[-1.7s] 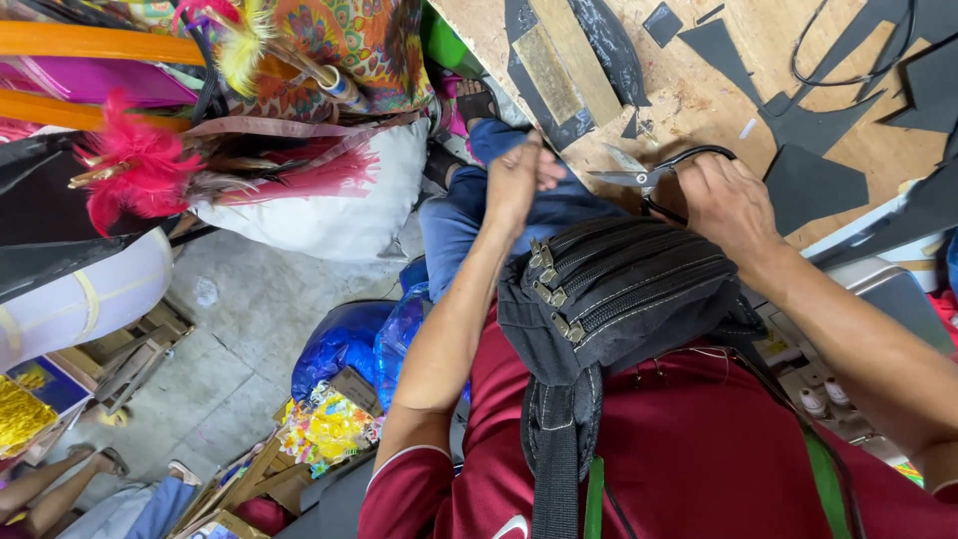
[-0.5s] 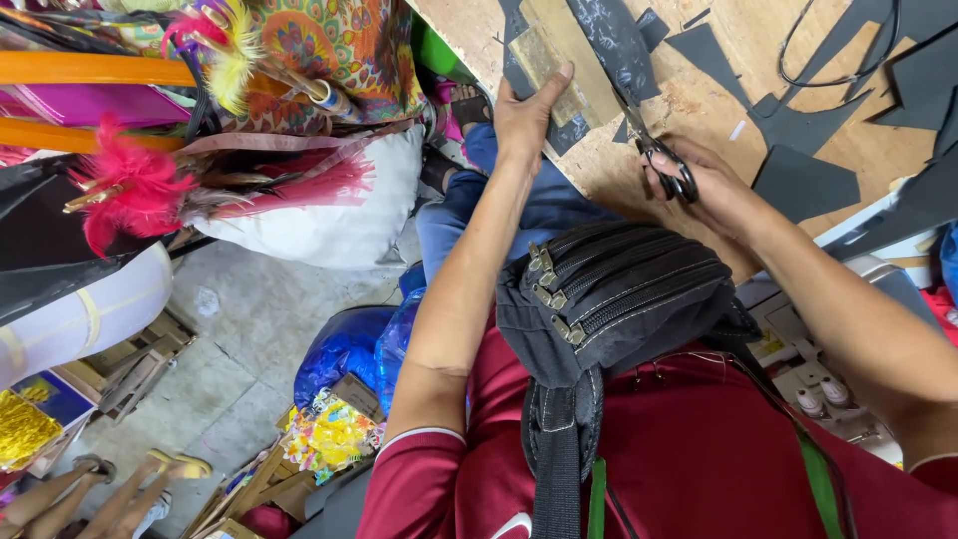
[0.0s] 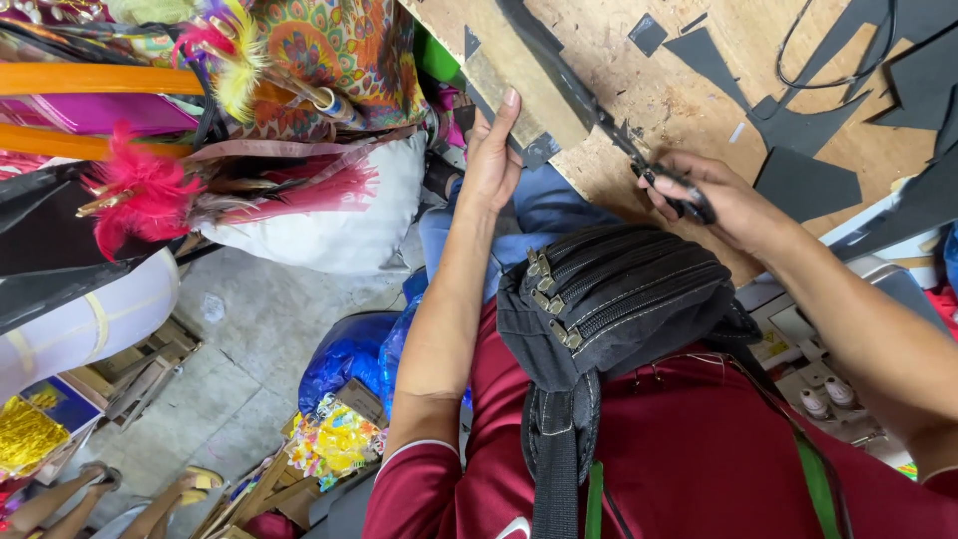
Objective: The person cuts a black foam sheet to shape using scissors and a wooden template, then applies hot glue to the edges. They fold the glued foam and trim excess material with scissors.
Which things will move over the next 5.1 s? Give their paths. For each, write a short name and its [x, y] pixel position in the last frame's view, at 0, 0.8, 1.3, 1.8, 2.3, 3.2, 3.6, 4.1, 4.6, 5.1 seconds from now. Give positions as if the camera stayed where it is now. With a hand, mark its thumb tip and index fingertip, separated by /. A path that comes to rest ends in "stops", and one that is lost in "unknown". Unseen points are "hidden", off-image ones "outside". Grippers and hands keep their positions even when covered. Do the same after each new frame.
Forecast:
black-handled scissors: [644, 166] [629, 166] [625, 164] [619, 160] [620, 161] [618, 161] [618, 161] [638, 154] [635, 138] [617, 143]
wooden template with black foam backing: [521, 81] [527, 83] [527, 90] [537, 97] [533, 92] [539, 97] [538, 97] [553, 104] [561, 114] [549, 121]
black foam piece with white glue marks: [548, 54] [567, 60] [563, 67] [572, 71] [570, 72] [579, 77] [584, 73] [586, 66] [584, 75] [590, 74]
left hand: [515, 97]/[505, 77] [516, 93]/[515, 79] [513, 93]/[513, 79] [524, 105]/[513, 89] [524, 104]/[512, 84] [526, 104]/[515, 85] [529, 103]/[514, 82] [545, 109]/[528, 114] [558, 54]/[545, 15] [538, 42]/[535, 43]
right hand: [655, 184]/[643, 178] [630, 180]/[624, 179] [623, 176]/[625, 178] [614, 174]/[623, 178] [616, 176]/[623, 178] [608, 167]/[615, 170] [605, 168]/[618, 167] [615, 151]/[610, 154] [622, 144]/[636, 152] [614, 160]/[618, 157]

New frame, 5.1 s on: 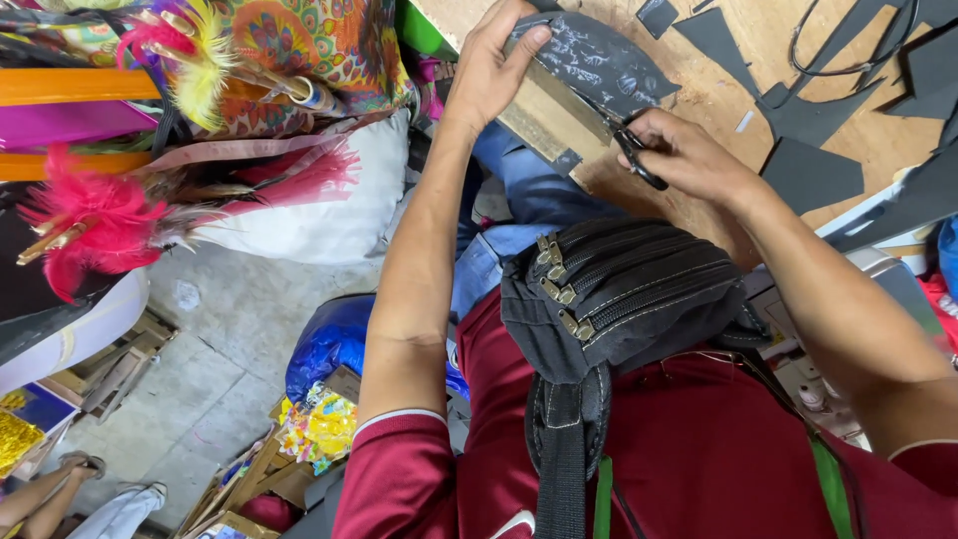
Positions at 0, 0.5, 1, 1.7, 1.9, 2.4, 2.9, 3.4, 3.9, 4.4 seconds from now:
black-handled scissors: [624, 139] [652, 145] [661, 158] [634, 164] [629, 162] [622, 162] [627, 165] [618, 156] stops
wooden template with black foam backing: [554, 117] [556, 123] [552, 143] [552, 156] [552, 156] [552, 155] [554, 156] [548, 147] [558, 154] [555, 150]
black foam piece with white glue marks: [599, 66] [609, 45] [632, 51] [639, 72] [644, 74] [641, 82] [635, 79] [623, 65] [641, 72] [633, 69]
left hand: [545, 31]/[539, 30] [523, 2]/outside [521, 4]/[524, 21] [551, 17]/outside [560, 17]/outside [562, 23]/[564, 33] [551, 23]/[560, 30] [545, 20]/[548, 7] [555, 24]/[566, 12] [553, 25]/[552, 3]
right hand: [622, 158]/[625, 155] [668, 166]/[652, 148] [682, 176]/[672, 160] [650, 179]/[681, 187] [649, 183]/[678, 185] [640, 185]/[665, 187] [640, 179]/[671, 186] [632, 175]/[663, 179] [627, 174]/[687, 194] [628, 161]/[689, 183]

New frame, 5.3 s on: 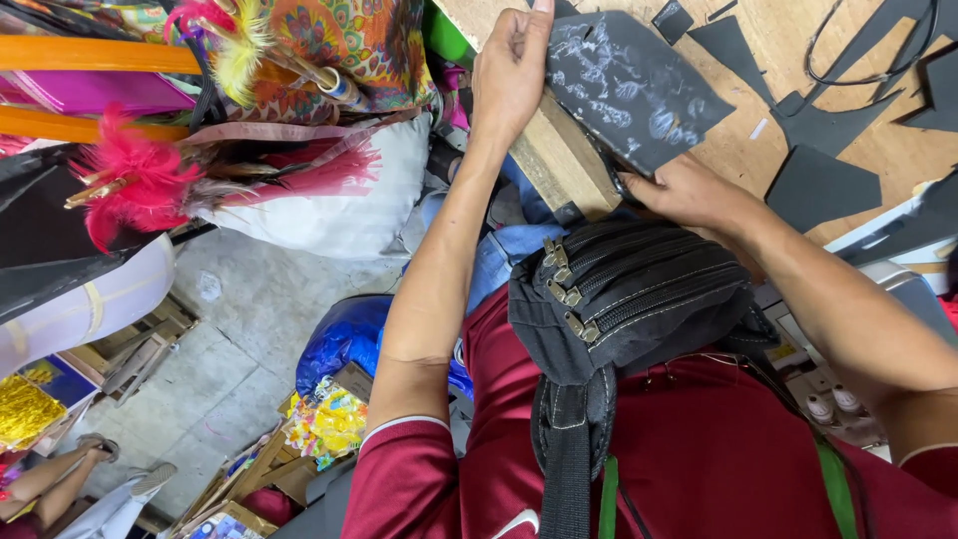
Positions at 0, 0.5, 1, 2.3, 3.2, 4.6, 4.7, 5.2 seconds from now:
black-handled scissors: [615, 171] [608, 165] [608, 156] [613, 136] [621, 99] [679, 118] [684, 120] [708, 23]
wooden template with black foam backing: [563, 156] [558, 150] [558, 150] [569, 148] [588, 125] [558, 60] [540, 70] [573, 62]
black foam piece with white glue marks: [629, 87] [613, 94] [614, 96] [628, 81] [672, 46] [688, 26] stops
left hand: [543, 4]/[529, 53] [526, 7]/[532, 15] [521, 15]/[529, 7] [532, 12]/[530, 42] outside/[562, 16] [541, 84]/[529, 49] [519, 93]/[514, 53] [420, 104]/[530, 55]
right hand: [621, 183]/[669, 198] [613, 168]/[630, 157] [613, 162]/[608, 133] [607, 144]/[616, 143] [638, 124]/[630, 106] [683, 119]/[655, 140] [694, 115]/[668, 133] [658, 22]/[665, 24]

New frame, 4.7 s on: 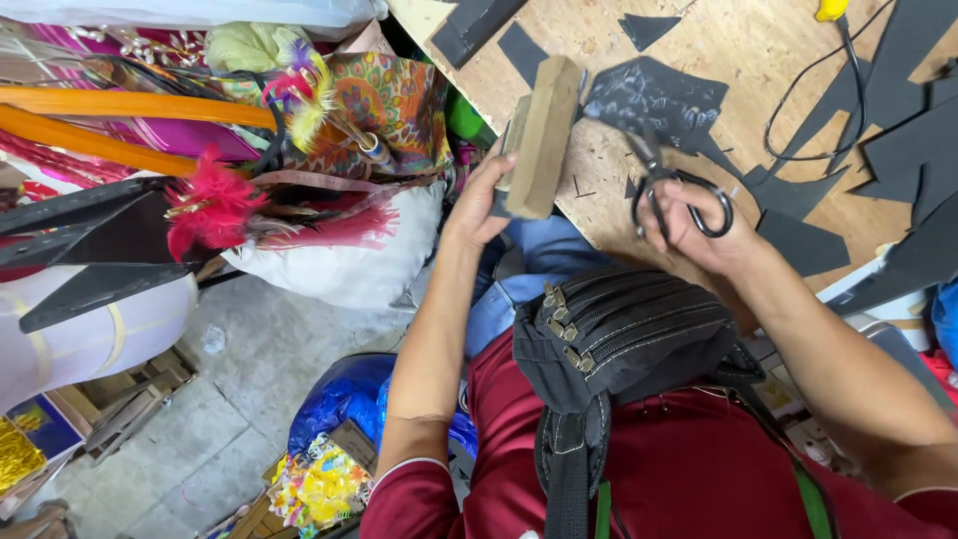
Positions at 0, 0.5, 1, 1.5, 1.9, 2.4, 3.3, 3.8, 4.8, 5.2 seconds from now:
black-handled scissors: [659, 177] [670, 101] [642, 199] [598, 200] [602, 207] [603, 210] [611, 204] [622, 203] stops
wooden template with black foam backing: [539, 138] [565, 127] [490, 80] [533, 98] [543, 102] [553, 107] [563, 102] [560, 99] [564, 101] [570, 101]
left hand: [521, 154]/[517, 125] [440, 156]/[530, 122] [466, 75]/[486, 73] [493, 75]/[511, 73] [499, 77]/[503, 60] [514, 78]/[529, 71] [516, 79]/[500, 67] [509, 79]/[496, 68] [516, 82]/[494, 73] [520, 84]/[509, 68]
right hand: [667, 172]/[646, 187] [630, 98]/[637, 101] [639, 214]/[630, 207] [611, 226]/[605, 228] [612, 229]/[605, 226] [611, 235]/[609, 234] [618, 228]/[623, 231] [628, 229]/[627, 228] stops

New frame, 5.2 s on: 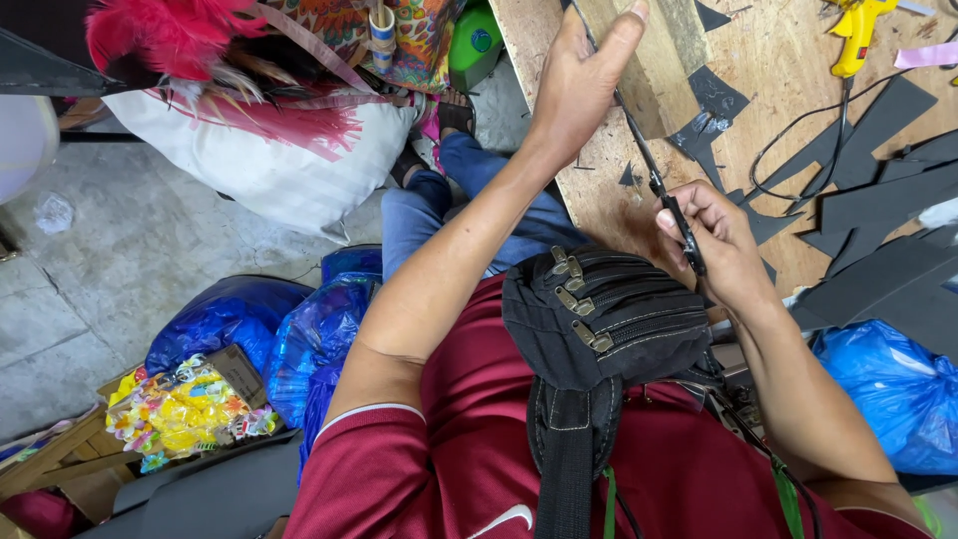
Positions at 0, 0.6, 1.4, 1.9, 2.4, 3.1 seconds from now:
black-handled scissors: [660, 189] [655, 199] [654, 223] [686, 216] [723, 102] [675, 211]
wooden template with black foam backing: [656, 60] [652, 65] [650, 64] [642, 38] [651, 73] [638, 98]
left hand: [634, 14]/outside [629, 18]/[562, 14] [630, 24]/[633, 31] [620, 42]/[606, 38] [661, 106]/[646, 63] [611, 139]/[662, 100]
right hand: [661, 214]/[659, 217] [656, 228]/[650, 224] [651, 239]/[656, 236] [671, 216]/[673, 202] [685, 129]/[700, 115] [701, 148]/[687, 140]

